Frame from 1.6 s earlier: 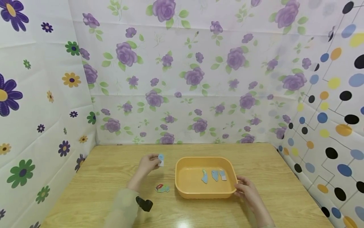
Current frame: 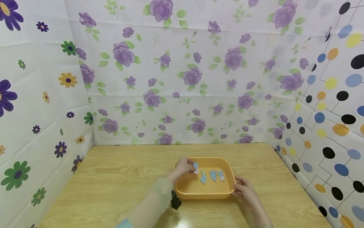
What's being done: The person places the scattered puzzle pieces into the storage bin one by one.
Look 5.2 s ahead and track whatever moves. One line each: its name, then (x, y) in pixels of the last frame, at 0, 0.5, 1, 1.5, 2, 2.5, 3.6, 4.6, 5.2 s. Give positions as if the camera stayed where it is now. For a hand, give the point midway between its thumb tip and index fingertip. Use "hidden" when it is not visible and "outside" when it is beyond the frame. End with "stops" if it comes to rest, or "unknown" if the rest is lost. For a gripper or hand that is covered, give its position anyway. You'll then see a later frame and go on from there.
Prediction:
blue and white puzzle piece: (196, 168) (196, 172) (196, 176) stops
left hand: (193, 165) (193, 169) (193, 171) (191, 169) (185, 159) (170, 156) (163, 179) (162, 188) (162, 187)

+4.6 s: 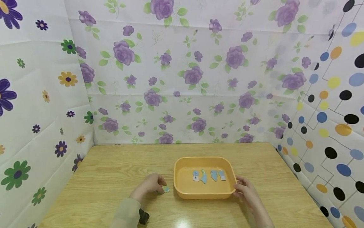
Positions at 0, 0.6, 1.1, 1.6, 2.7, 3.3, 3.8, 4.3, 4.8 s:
green and red puzzle piece: (164, 189) (164, 188) (161, 186) (161, 169) (201, 164) (217, 173) (221, 183) (221, 189) (221, 190)
left hand: (163, 187) (163, 186) (161, 181) (159, 164) (197, 158) (213, 167) (217, 179) (219, 185) (219, 185)

